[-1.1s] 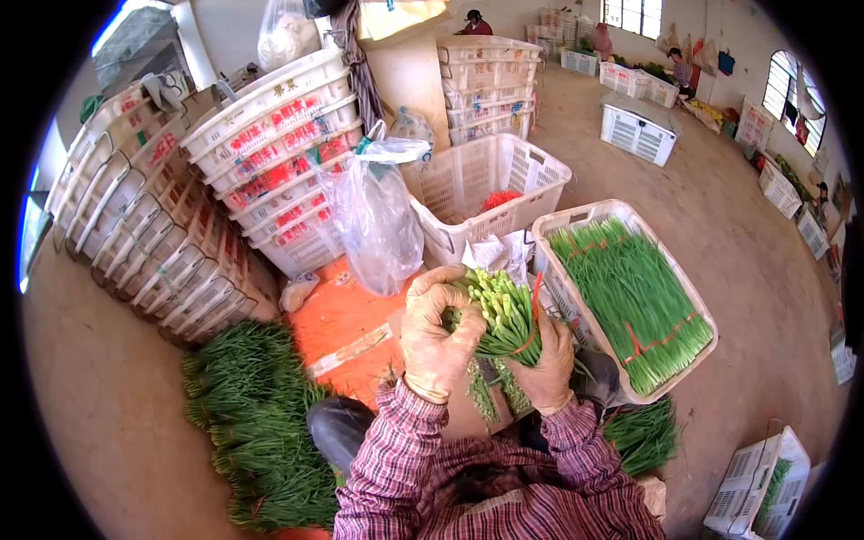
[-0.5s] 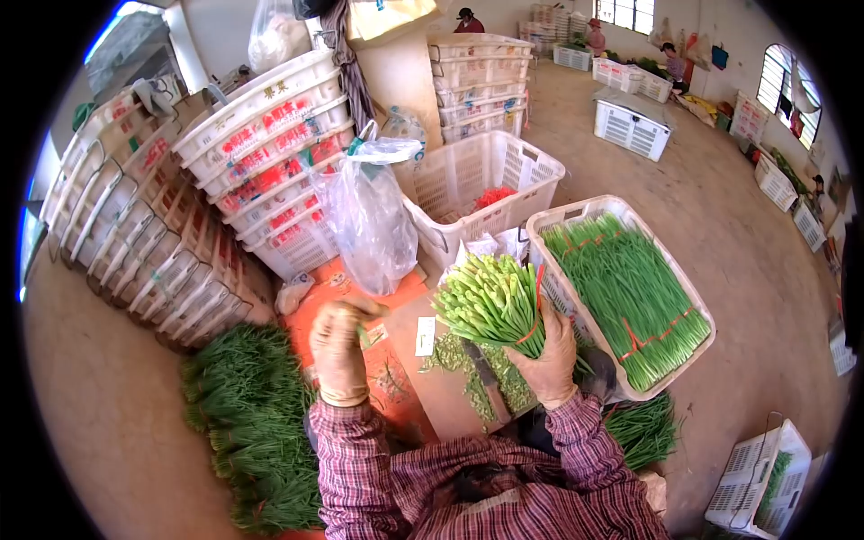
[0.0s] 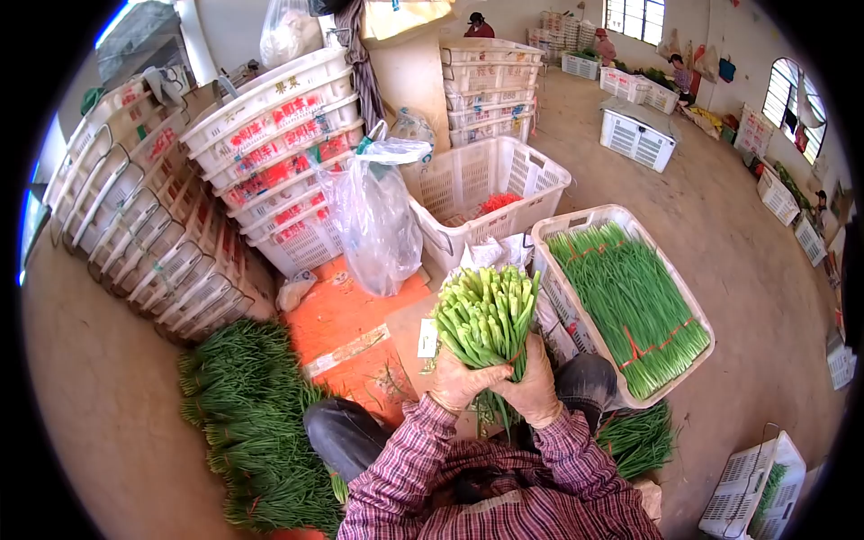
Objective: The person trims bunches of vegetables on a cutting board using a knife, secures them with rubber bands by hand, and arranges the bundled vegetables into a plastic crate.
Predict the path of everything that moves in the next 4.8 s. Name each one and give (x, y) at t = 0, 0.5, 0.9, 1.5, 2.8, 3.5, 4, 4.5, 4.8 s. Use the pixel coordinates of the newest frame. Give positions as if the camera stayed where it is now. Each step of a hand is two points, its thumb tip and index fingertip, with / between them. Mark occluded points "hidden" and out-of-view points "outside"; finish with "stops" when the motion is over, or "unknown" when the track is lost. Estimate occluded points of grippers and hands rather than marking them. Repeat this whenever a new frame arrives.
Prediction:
bunch of green chives with red band: (489, 331) (500, 358) (515, 370) (521, 375) (507, 361) (495, 342) (463, 347) (431, 347) (431, 345)
left hand: (511, 375)/(478, 309) (509, 403)/(491, 330) (512, 410)/(503, 336) (511, 414)/(508, 338) (508, 402)/(496, 329) (513, 365)/(487, 317) (501, 357)/(473, 304) (485, 362)/(479, 302) (479, 363)/(482, 305)
right hand: (482, 375)/(514, 317) (532, 316)/(518, 286) (547, 326)/(528, 311) (544, 320)/(548, 311) (561, 343)/(547, 324) (545, 290)/(550, 282) (526, 316)/(520, 296) (507, 335)/(517, 321) (524, 327)/(525, 318)

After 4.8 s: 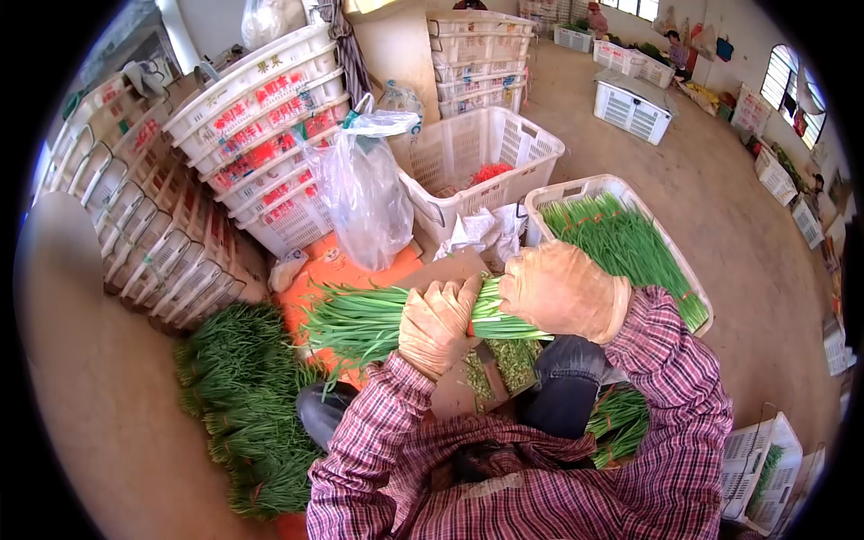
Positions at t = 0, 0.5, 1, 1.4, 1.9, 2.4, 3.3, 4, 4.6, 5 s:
bunch of green chives with red band: (421, 319) (431, 307) (431, 306) (432, 304) (452, 300) (451, 305) (438, 317) (442, 329) (419, 330) (428, 318)
left hand: (472, 336)/(473, 275) (477, 326)/(479, 272) (473, 327)/(477, 270) (464, 325)/(462, 263) (487, 319)/(469, 261) (492, 318)/(466, 262) (473, 334)/(466, 273) (479, 352)/(465, 303) (451, 358)/(465, 322) (446, 348)/(458, 300)
right hand: (518, 298)/(518, 288) (543, 304)/(556, 287) (549, 302)/(561, 288) (560, 288)/(560, 267) (536, 272)/(544, 244) (522, 270)/(532, 251) (520, 295)/(531, 277) (539, 305)/(542, 297) (527, 344)/(553, 313) (478, 368)/(472, 349)

